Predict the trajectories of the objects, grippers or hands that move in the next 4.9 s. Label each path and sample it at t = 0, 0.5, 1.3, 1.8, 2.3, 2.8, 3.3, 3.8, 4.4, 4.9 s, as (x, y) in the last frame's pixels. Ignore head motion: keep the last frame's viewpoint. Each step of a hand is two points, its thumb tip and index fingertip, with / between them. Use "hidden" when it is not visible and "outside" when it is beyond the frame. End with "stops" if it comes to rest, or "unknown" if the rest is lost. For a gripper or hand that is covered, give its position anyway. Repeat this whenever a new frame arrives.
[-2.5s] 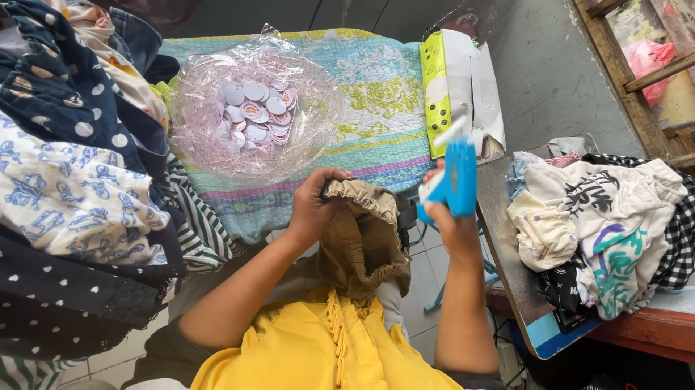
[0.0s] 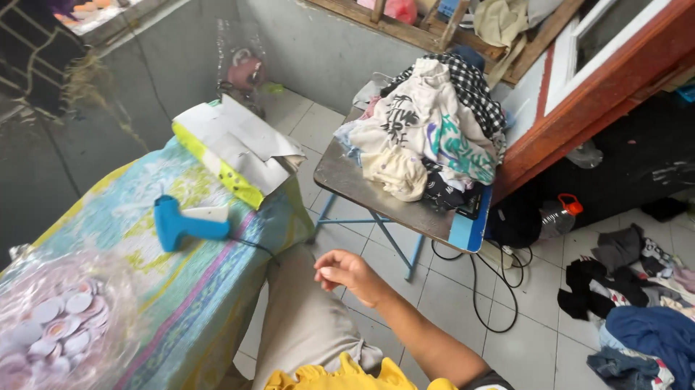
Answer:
black and white checkered garment: (469, 89) (469, 89) (469, 89) (469, 89) (442, 95) (423, 117) (424, 118) (408, 134) (417, 100) (424, 84)
cream printed garment: (424, 119) (424, 119) (424, 119) (424, 119) (403, 103) (384, 139) (378, 142) (349, 152) (364, 124) (365, 122)
navy garment: (467, 54) (467, 54) (467, 54) (467, 54) (467, 54) (467, 54) (452, 85) (479, 96) (494, 104) (481, 142)
light blue ruffled garment: hidden hidden hidden hidden hidden (442, 67) (437, 97) (457, 112) (478, 127) (459, 163)
right hand: (321, 272)/(315, 267) (384, 209)/(380, 207) (453, 155)/(452, 155) (468, 93)/(480, 81) (452, 120)/(445, 116) (467, 55)/(492, 68) (459, 113)/(467, 111) (470, 131)/(478, 127) (486, 138)/(494, 142) (479, 180)/(491, 184)

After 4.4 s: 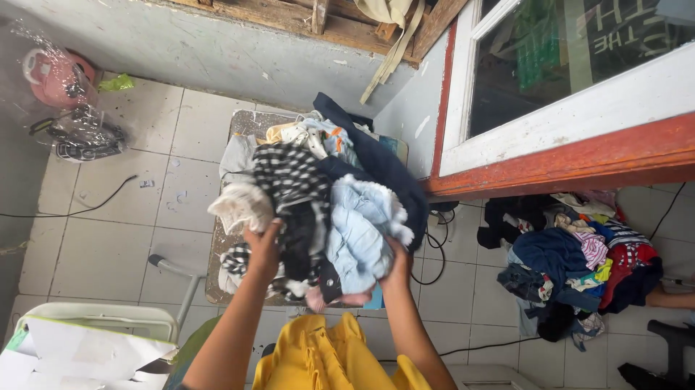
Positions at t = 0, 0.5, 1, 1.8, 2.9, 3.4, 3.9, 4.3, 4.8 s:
mint and white dotted baby outfit: hidden hidden hidden hidden (337, 223) (337, 223) (337, 223) (330, 227) (339, 204)
black and white checkered garment: (291, 184) (292, 173) (293, 181) (295, 190) (277, 175) stops
navy garment: (380, 168) (383, 163) (389, 159) (390, 179) (390, 179) (390, 179) (389, 194) (386, 183) (386, 183)
light blue ruffled garment: (361, 233) (359, 216) (357, 232) (357, 232) (357, 232) (380, 257) (362, 280) stops
pale blue garment with orange print: (337, 139) (337, 139) (337, 139) (319, 146) hidden hidden hidden hidden hidden
left hand: (282, 219)/(248, 223) (329, 236)/(270, 214) (324, 246)/(271, 215) (325, 242)/(273, 215) (279, 251)/(265, 216) (325, 264)/(320, 222) (313, 256)/(306, 238) (306, 261)/(305, 254) (310, 263)/(302, 253)
right hand: (372, 239)/(384, 222) (383, 221)/(396, 220) (351, 154)/(363, 148) (325, 155)/(324, 137) (311, 255)/(297, 243) (370, 268)/(385, 250) (362, 242)/(368, 228) (349, 214)/(350, 200) (388, 197)/(395, 178)

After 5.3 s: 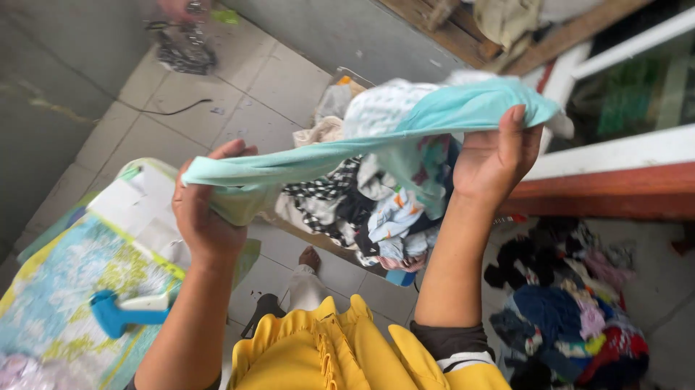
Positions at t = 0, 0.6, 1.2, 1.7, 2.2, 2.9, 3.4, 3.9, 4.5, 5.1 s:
mint and white dotted baby outfit: (402, 125) outside outside outside outside outside outside outside outside outside
left hand: (207, 175)/(207, 181) outside outside outside outside outside outside outside outside outside
right hand: (517, 108)/(532, 95) outside/(5, 209) outside outside outside outside outside outside outside outside

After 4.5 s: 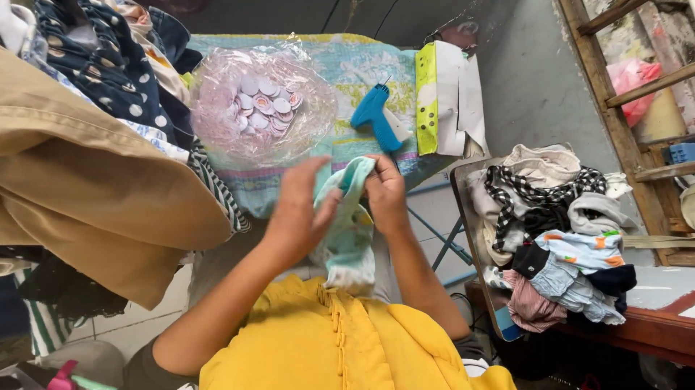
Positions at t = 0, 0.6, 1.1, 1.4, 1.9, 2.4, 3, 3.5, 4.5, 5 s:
mint and white dotted baby outfit: (347, 217) (345, 214) (339, 215) (343, 215) (346, 206) (355, 208) (339, 201) (375, 215) (418, 250) (394, 239)
left hand: (336, 201)/(325, 159) (329, 183)/(336, 195) (319, 176)/(316, 187) (324, 178)/(327, 193) (324, 177)/(331, 186) (351, 200)/(345, 185) (299, 153)/(321, 162) (313, 213)/(314, 215) (396, 221)/(397, 214) (368, 197)/(369, 201)
right hand: (366, 162)/(360, 161) (381, 176)/(373, 170) (368, 191)/(366, 189) (370, 193)/(370, 194) (388, 177)/(378, 184) (387, 168)/(376, 178) (399, 204)/(390, 198) (418, 215)/(426, 211) (450, 254)/(452, 236) (445, 274)/(435, 240)

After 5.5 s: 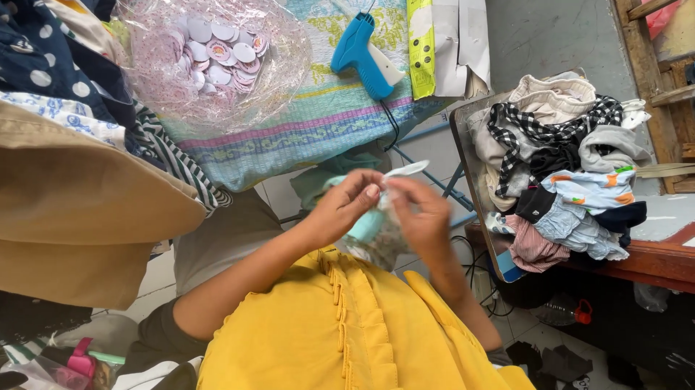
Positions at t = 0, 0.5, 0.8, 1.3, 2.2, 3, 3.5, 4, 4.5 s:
blue tagging gun: (362, 54) (362, 54) (362, 54) (362, 54) (362, 54) (362, 54) (362, 54) (355, 47) (461, 119)
mint and white dotted baby outfit: (369, 211) (352, 198) (352, 193) (355, 203) (374, 208) (362, 211) (360, 209) (354, 183) (351, 170)
left hand: (373, 184)/(378, 181) (368, 205)/(365, 204) (367, 207)/(362, 204) (368, 199)/(362, 188) (346, 186)/(349, 193) (363, 189)/(355, 180) (366, 186)/(362, 189) (361, 146)/(357, 147) (349, 131)/(347, 133)
right hand: (386, 190)/(383, 182) (360, 199)/(372, 191) (374, 189)/(366, 194) (370, 194)/(366, 199) (420, 167)/(410, 164) (376, 194)/(383, 188) (375, 190)/(382, 182) (359, 87)/(379, 52) (436, 138)/(431, 98)

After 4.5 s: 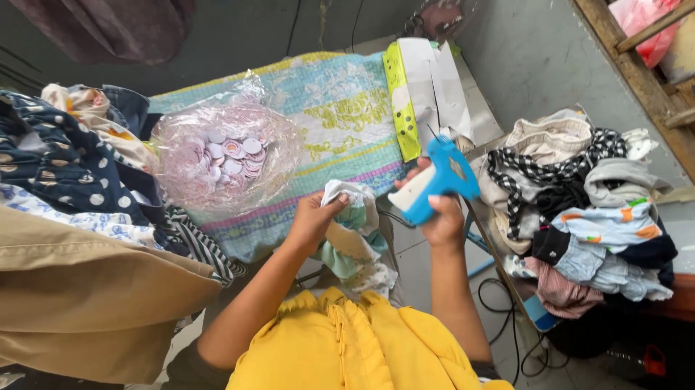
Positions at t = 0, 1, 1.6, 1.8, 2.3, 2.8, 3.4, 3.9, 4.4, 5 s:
blue tagging gun: (440, 182) (384, 262) (376, 264) (373, 273) (370, 279) (372, 273) (377, 267) (365, 256) (355, 248) (352, 248)
mint and white dotted baby outfit: (353, 233) (362, 216) (366, 228) (384, 226) (380, 231) (381, 227) (372, 227) (369, 221) (362, 215) (359, 216)
left hand: (347, 198)/(347, 199) (365, 207)/(362, 203) (365, 224)/(363, 230) (380, 249)/(382, 249) (366, 261)/(375, 257) (350, 250)/(369, 232) (342, 243)/(354, 232) (317, 261)/(355, 240) (236, 168)/(236, 149) (242, 158)/(227, 148)
right hand: (424, 199)/(416, 163) (375, 269)/(383, 246) (362, 267)/(377, 241) (356, 256)/(382, 232) (356, 251)/(379, 229) (364, 244)/(385, 224) (367, 237)/(386, 217) (365, 213)/(380, 195) (350, 218)/(374, 198) (347, 228)/(372, 208)

